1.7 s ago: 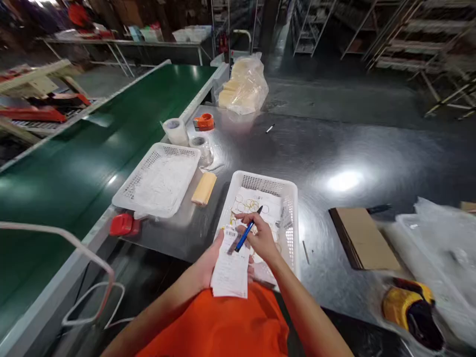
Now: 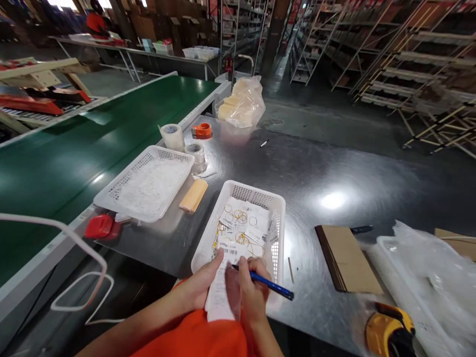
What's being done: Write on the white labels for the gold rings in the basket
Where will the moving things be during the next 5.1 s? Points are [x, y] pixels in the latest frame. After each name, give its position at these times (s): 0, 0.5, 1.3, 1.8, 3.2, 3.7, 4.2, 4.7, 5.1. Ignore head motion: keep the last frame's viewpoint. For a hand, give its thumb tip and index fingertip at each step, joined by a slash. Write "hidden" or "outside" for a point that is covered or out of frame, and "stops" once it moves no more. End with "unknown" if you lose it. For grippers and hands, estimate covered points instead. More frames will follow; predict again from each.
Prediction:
blue pen: [263, 282] [257, 283] [258, 282] [256, 281] [265, 247] [275, 266] [268, 255] [252, 262] [256, 285]
stack of white labels: [223, 284] [221, 288] [223, 288] [222, 288] hidden [218, 271] [222, 287] [223, 280] [220, 277]
white barcode label: hidden hidden hidden hidden [241, 248] [243, 290] [225, 278] [224, 277] [222, 273]
right hand: [242, 258]/[245, 279] [238, 259]/[241, 280] [238, 260]/[242, 281] [237, 260]/[242, 281] [266, 244]/[260, 240] [257, 259]/[262, 264] [254, 238]/[249, 232] [248, 252]/[243, 243] [237, 271]/[234, 288]

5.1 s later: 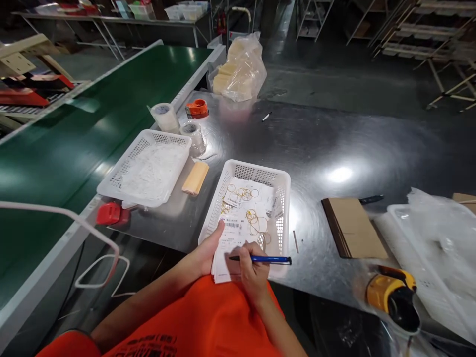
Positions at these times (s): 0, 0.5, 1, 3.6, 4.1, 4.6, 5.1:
blue pen: [260, 259] [254, 261] [253, 260] hidden hidden [259, 234] [245, 235]
stack of white labels: [226, 253] [225, 254] [224, 252] hidden hidden [229, 256] [228, 264]
white barcode label: hidden hidden hidden hidden hidden [233, 252] [229, 262]

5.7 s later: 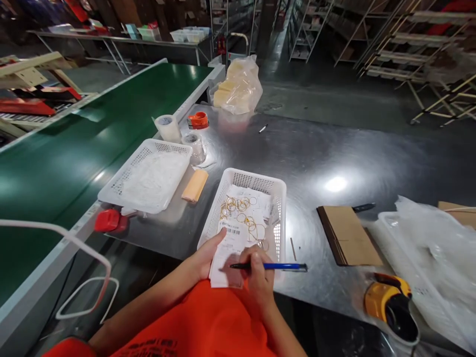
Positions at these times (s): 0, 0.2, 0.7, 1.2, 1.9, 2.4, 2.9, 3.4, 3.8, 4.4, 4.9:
blue pen: [269, 266] [262, 269] [251, 268] [251, 266] [250, 264] [250, 265] [255, 232] [243, 232] [260, 230] [263, 235] [262, 238]
stack of white labels: [228, 256] [228, 257] [226, 259] [226, 259] [225, 258] [225, 257] [206, 249] [207, 247] [209, 246] [213, 244] [213, 245]
white barcode label: [229, 254] [229, 254] [227, 256] [226, 256] [226, 255] [225, 255] [206, 249] [207, 247] [209, 246] [213, 244] [213, 245]
white barcode label with yellow mark: hidden hidden hidden hidden hidden hidden hidden hidden [244, 230] [240, 240] [240, 225]
left hand: [228, 228]/[247, 243] [229, 231]/[248, 243] [229, 231]/[248, 244] [228, 231]/[247, 244] [228, 232]/[245, 243] [227, 233]/[245, 243] [204, 228]/[217, 237] [203, 227]/[217, 235] [207, 226]/[220, 233] [215, 226]/[223, 232] [216, 225]/[225, 230]
right hand: [250, 252]/[243, 264] [232, 254]/[242, 272] [230, 252]/[239, 271] [230, 252]/[240, 272] [230, 252]/[240, 270] [230, 252]/[239, 270] [252, 223]/[248, 222] [246, 229]/[241, 229] [252, 226]/[258, 228] [259, 228]/[261, 232] [255, 229]/[264, 234]

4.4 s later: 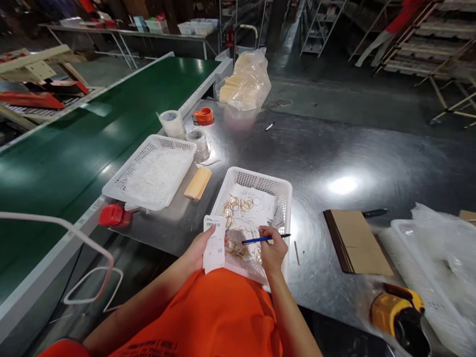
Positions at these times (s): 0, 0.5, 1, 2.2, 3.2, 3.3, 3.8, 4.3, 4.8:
blue pen: [266, 238] [265, 242] [271, 259] [278, 255] hidden hidden [255, 255] stops
stack of white labels: [214, 245] [214, 246] [213, 247] [221, 254] [223, 263] stops
white barcode label with yellow mark: [242, 242] [242, 227] [233, 251] [222, 252] [224, 260] stops
left hand: [217, 227]/[225, 233] [217, 226]/[227, 230] [222, 223]/[241, 231] [228, 238]/[237, 242] [228, 235]/[243, 241] stops
right hand: [262, 231]/[263, 235] [257, 232]/[267, 238] [253, 257]/[254, 265] [261, 239]/[246, 233] unknown

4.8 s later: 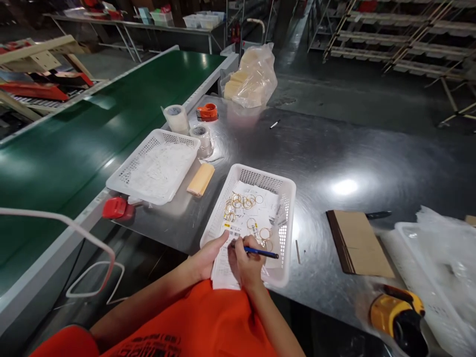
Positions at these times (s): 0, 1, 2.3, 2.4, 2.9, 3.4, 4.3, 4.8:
blue pen: [257, 251] [249, 231] [249, 242] [241, 250] [265, 234] [256, 234] [247, 232] [259, 231]
stack of white labels: [225, 259] [212, 244] [221, 250] [220, 249] [224, 249] [222, 252] [212, 243] [208, 243]
white barcode label with yellow mark: [225, 257] [212, 243] [219, 243] [218, 244] [218, 241] hidden hidden hidden
white barcode label with yellow mark: hidden hidden [238, 230] [234, 234] [233, 242] [222, 250] [212, 242] [208, 242]
left hand: [230, 232]/[245, 239] [211, 222]/[226, 231] [229, 221]/[243, 234] [231, 223]/[241, 232] [233, 230]/[245, 236] [226, 232]/[237, 243] [214, 225]/[227, 234] [210, 226]/[223, 233]
right hand: [239, 237]/[243, 254] [249, 231]/[245, 230] [244, 236]/[246, 237] [238, 243]/[238, 245] [257, 223]/[264, 226] [255, 224]/[255, 224] [251, 229]/[248, 227] [262, 229]/[257, 228]

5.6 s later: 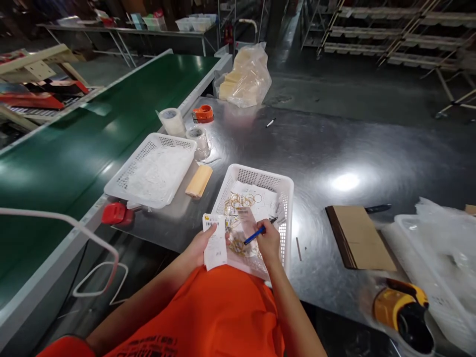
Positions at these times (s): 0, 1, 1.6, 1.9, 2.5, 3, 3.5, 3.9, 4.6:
blue pen: [259, 232] [238, 248] [256, 258] [251, 259] [250, 257] [251, 256] [250, 255] [251, 256] [254, 228]
white barcode label with yellow mark: [248, 224] [225, 241] [224, 243] [224, 243] [224, 243] [224, 244] [223, 244] [223, 245] [214, 243]
left hand: [218, 224]/[224, 228] [227, 224]/[240, 228] [227, 224]/[245, 232] [228, 227]/[244, 235] [228, 226]/[241, 232] [229, 227]/[240, 231] [228, 227]/[241, 231] [227, 228]/[240, 232] [215, 227]/[225, 232]
right hand: [257, 227]/[258, 229] [234, 239]/[237, 244] [236, 247]/[238, 262] [233, 245]/[241, 265] [235, 243]/[243, 263] [235, 243]/[243, 262] [236, 243]/[243, 261] [235, 244]/[242, 261] [256, 228]/[251, 225]

